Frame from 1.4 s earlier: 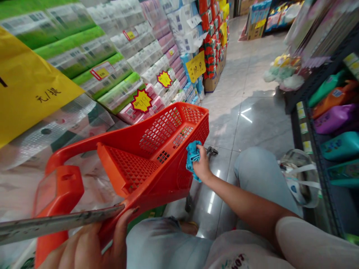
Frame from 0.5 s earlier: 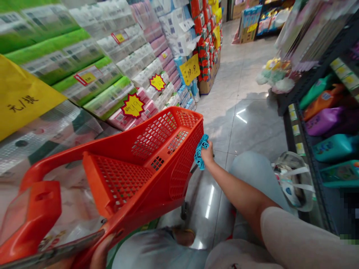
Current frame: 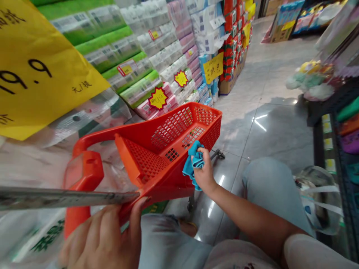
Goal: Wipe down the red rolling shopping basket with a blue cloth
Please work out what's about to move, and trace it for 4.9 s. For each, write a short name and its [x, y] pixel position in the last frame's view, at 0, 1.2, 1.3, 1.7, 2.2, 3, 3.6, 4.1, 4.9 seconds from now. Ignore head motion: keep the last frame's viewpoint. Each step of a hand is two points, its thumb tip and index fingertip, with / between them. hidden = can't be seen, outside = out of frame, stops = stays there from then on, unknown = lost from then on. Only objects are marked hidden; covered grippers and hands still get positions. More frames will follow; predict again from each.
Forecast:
red rolling shopping basket: [165, 155] [156, 156] [155, 155] [158, 149] [149, 158] [169, 154] [172, 163] [169, 171] [183, 171]
blue cloth: [194, 163] [186, 187] [194, 193] [193, 177] [191, 187] [187, 204] [228, 190] [216, 206] [303, 198]
left hand: [140, 206]/[125, 206] [141, 212]/[126, 203] [146, 208]/[132, 198] [169, 202]/[157, 189] [172, 215]/[152, 197] [151, 201]/[121, 184] [178, 237]/[150, 215] [159, 246]/[143, 221] [175, 261]/[171, 224]
right hand: [192, 166]/[193, 155] [189, 190]/[186, 175] [195, 186]/[193, 176] [190, 176]/[191, 162] [192, 199]/[177, 185] [202, 212]/[185, 200] [230, 191]/[210, 173] [226, 215]/[201, 189] [279, 189]/[276, 178]

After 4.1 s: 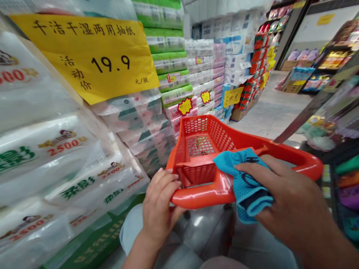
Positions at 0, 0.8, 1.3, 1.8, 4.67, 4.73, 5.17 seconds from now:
red rolling shopping basket: [208, 153] [217, 157] [212, 151] [216, 152] hidden hidden hidden
blue cloth: [245, 182] [308, 185] [284, 210] [300, 212] [224, 128] [224, 133] [228, 148]
left hand: [191, 205]/[181, 184] [203, 218]/[200, 193] [245, 233]/[232, 202] [250, 212]/[229, 177] unknown
right hand: [251, 189]/[234, 169] [292, 180]/[291, 171] [273, 203]/[261, 192] [296, 204]/[281, 193] [224, 131]/[224, 131] [224, 136]/[224, 136] [231, 147]/[230, 147]

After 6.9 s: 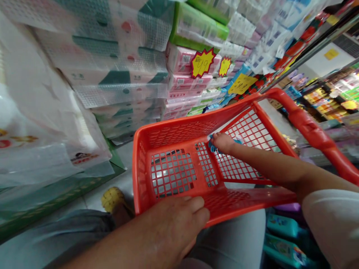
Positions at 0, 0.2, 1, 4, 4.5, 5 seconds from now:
red rolling shopping basket: [206, 163] [205, 165] [215, 163] [244, 142] stops
blue cloth: [214, 144] [227, 171] hidden [252, 172] [220, 179] [214, 185]
left hand: [197, 230]/[207, 231] [196, 230]/[206, 232] [196, 230]/[211, 217] [240, 192]/[230, 184] [238, 190]/[231, 182] [234, 183]/[229, 176]
right hand: [214, 155]/[214, 151] [226, 169]/[225, 168] unknown

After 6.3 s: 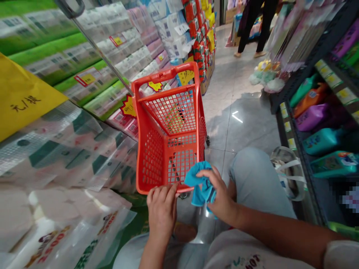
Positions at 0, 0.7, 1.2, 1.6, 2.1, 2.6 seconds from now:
red rolling shopping basket: [173, 138] [173, 136] [179, 137] [178, 136] [176, 144] [184, 136]
blue cloth: [201, 184] [202, 172] [211, 183] [196, 196] [239, 152] [240, 160]
left hand: [177, 193]/[178, 183] [170, 190]/[168, 185] [180, 195]/[180, 187] [179, 197]/[181, 192] [198, 204]/[196, 192] [203, 190]/[198, 181]
right hand: [200, 182]/[196, 172] [212, 179]/[198, 166] [214, 189]/[199, 182] [198, 200]/[186, 196] [237, 151]/[234, 145] [242, 158]/[244, 153]

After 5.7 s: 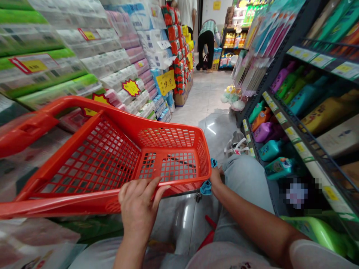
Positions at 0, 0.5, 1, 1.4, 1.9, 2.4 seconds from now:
red rolling shopping basket: [132, 158] [130, 161] [131, 162] [141, 155] [134, 163] [123, 171]
blue cloth: hidden hidden [213, 167] [214, 168] [202, 157] hidden
left hand: [163, 184]/[160, 179] [162, 184]/[160, 179] [164, 184]/[161, 178] [174, 172]/[169, 167] [127, 187]/[122, 186] [132, 190]/[137, 177]

